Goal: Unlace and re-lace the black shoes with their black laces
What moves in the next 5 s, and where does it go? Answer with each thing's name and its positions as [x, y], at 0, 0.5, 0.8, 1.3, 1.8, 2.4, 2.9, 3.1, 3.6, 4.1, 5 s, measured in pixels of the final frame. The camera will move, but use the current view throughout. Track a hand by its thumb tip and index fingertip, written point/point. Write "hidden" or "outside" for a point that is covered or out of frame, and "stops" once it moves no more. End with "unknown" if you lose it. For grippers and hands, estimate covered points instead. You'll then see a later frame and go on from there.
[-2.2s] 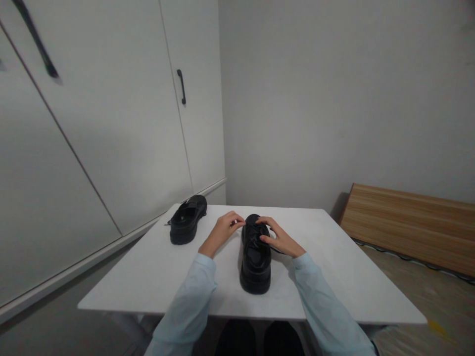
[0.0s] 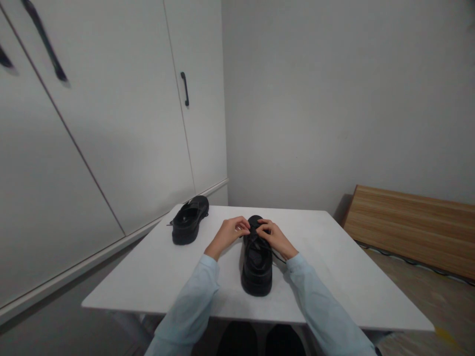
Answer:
black shoelace: [254, 235] [254, 236] [258, 234] [268, 222] [277, 223] [266, 229] [265, 233] [263, 234] [261, 236] [260, 236] [249, 227]
left hand: [250, 233]/[249, 229] [253, 235]/[249, 230] [259, 241]/[257, 227] [257, 242]/[256, 218] [254, 240]/[255, 223] [258, 237]/[256, 226] [259, 237]/[259, 236] [260, 238]/[260, 236] [261, 239]/[261, 238] [260, 237]/[260, 238] [234, 210]/[232, 214]
right hand: [257, 231]/[254, 234] [257, 232]/[254, 235] [259, 228]/[257, 232] [281, 212]/[277, 214] [313, 207]/[309, 214] [270, 222]/[274, 225] [263, 229]/[267, 232] [262, 232]/[266, 234] [259, 234]/[265, 236] [259, 240]/[260, 220] [259, 241]/[258, 223]

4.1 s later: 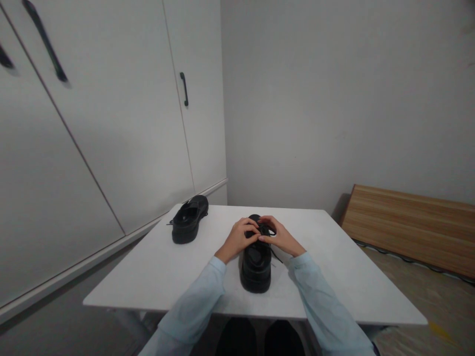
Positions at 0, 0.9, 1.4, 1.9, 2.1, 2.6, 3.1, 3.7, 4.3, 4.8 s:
black shoelace: [260, 235] [250, 226] [248, 232] [247, 235] [253, 232] [256, 236] stops
left hand: [260, 236]/[260, 237] [235, 210]/[233, 214] [241, 214]/[240, 218] [239, 214]/[238, 218] [250, 223]/[249, 230] [242, 214]/[241, 219] [255, 225]/[252, 227] [248, 223]/[245, 226] [246, 223]/[244, 227] [251, 222]/[248, 223]
right hand: [259, 239]/[260, 220] [259, 240]/[258, 222] [260, 240]/[259, 222] [259, 240]/[260, 223] [261, 233]/[261, 223] [263, 224]/[263, 226] [263, 225]/[264, 227] [267, 224]/[268, 227] [268, 227]/[271, 230] [267, 223]/[268, 226]

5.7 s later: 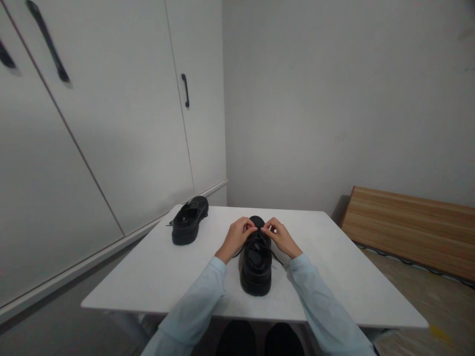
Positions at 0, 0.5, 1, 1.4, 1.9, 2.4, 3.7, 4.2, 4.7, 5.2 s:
left hand: [256, 228]/[254, 229] [252, 226]/[251, 227] [257, 231]/[253, 226] [252, 226]/[253, 228] [248, 225]/[249, 229] [250, 226]/[249, 229] [251, 223]/[248, 220] [257, 232]/[255, 232] [252, 228]/[248, 231] [254, 227]/[252, 228]
right hand: [262, 228]/[264, 231] [263, 227]/[266, 231] [266, 233]/[262, 229] [270, 233]/[264, 232] [269, 234]/[265, 233] [264, 229]/[266, 232] [266, 226]/[265, 226] [259, 230]/[262, 232] [264, 230]/[267, 233] [264, 234]/[272, 233]

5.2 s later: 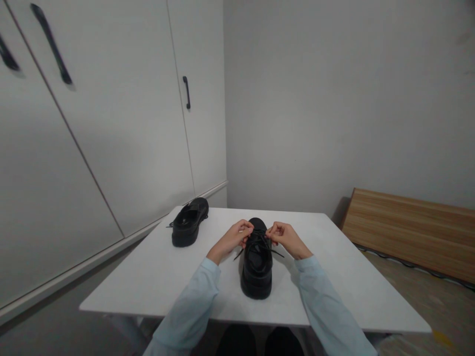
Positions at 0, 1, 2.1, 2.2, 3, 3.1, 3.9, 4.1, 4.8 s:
left hand: [254, 229]/[253, 230] [256, 232]/[254, 234] [250, 239]/[243, 240] [250, 240]/[242, 241] [249, 232]/[243, 231] [250, 235]/[241, 233] [255, 238]/[254, 241] [258, 239]/[258, 238] [260, 240]/[258, 235]
right hand: [265, 235]/[273, 235] [265, 231]/[271, 237] [270, 239]/[276, 242] [270, 240]/[276, 241] [272, 225]/[280, 231] [271, 228]/[281, 237] [268, 237]/[268, 239] [264, 237]/[263, 237] [262, 235]/[260, 236]

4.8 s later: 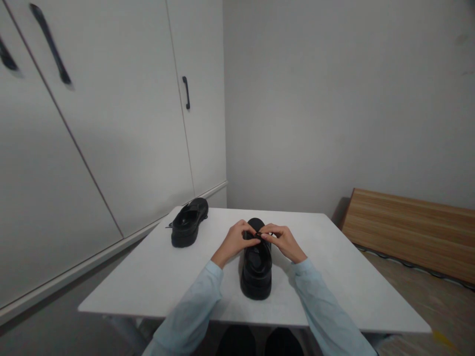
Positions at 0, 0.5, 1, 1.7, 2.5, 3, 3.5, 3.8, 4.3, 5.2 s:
left hand: [260, 241]/[257, 236] [256, 239]/[256, 237] [255, 238]/[257, 235] [256, 231]/[250, 234] [237, 214]/[237, 221] [232, 211]/[230, 219] [231, 212]/[227, 220] [235, 213]/[231, 220] [255, 238]/[253, 237] [255, 237]/[251, 237]
right hand: [262, 236]/[259, 237] [260, 237]/[260, 238] [260, 238]/[260, 238] [267, 231]/[267, 235] [278, 218]/[278, 227] [283, 217]/[284, 225] [277, 224]/[283, 232] [279, 222]/[282, 229] [262, 232]/[264, 237] [266, 250]/[266, 252]

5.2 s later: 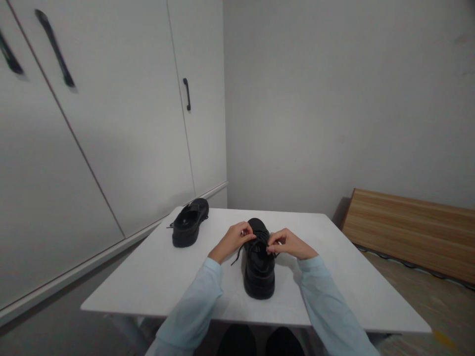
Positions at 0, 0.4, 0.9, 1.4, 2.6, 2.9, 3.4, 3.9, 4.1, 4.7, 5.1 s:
right hand: [267, 249]/[267, 252] [265, 239]/[258, 240] [266, 239]/[257, 237] [263, 235]/[256, 232] [263, 236]/[257, 233] [262, 238]/[258, 233] [261, 238]/[257, 235] [261, 238]/[258, 235] [261, 238]/[260, 236] [262, 237]/[263, 238] [264, 237]/[265, 237]

